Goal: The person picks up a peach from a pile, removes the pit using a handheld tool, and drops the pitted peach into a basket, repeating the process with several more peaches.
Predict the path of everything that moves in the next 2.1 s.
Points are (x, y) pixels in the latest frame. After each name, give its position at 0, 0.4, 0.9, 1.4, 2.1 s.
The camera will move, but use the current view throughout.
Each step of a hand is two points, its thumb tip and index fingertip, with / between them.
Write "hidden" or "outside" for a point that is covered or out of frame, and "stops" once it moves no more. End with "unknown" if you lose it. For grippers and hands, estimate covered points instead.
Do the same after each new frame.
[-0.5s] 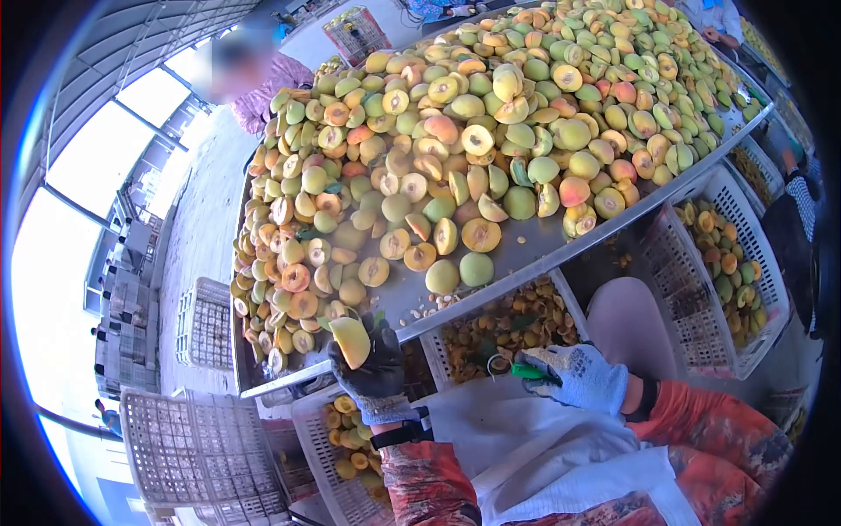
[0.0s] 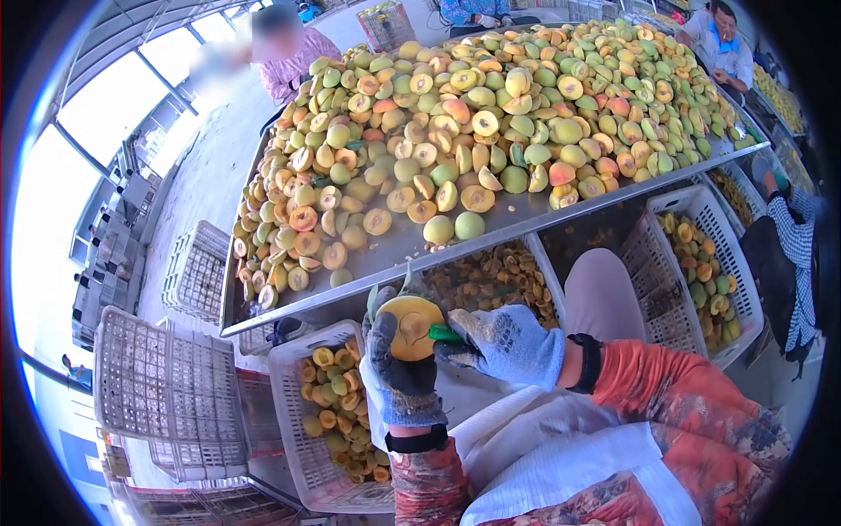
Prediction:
yellow peach half: (410, 327) (420, 355) (464, 318) (475, 325) (429, 328)
green-handled pitting tool: (439, 333) (451, 357) (487, 324) (492, 326) (463, 329)
left hand: (383, 323)/(389, 291) (398, 348)/(390, 313) (450, 313)/(441, 295) (455, 316)/(460, 294) (402, 330)/(404, 296)
right hand: (448, 349)/(464, 328) (465, 384)/(471, 353) (485, 335)/(491, 349) (527, 332)/(508, 306) (490, 350)/(479, 307)

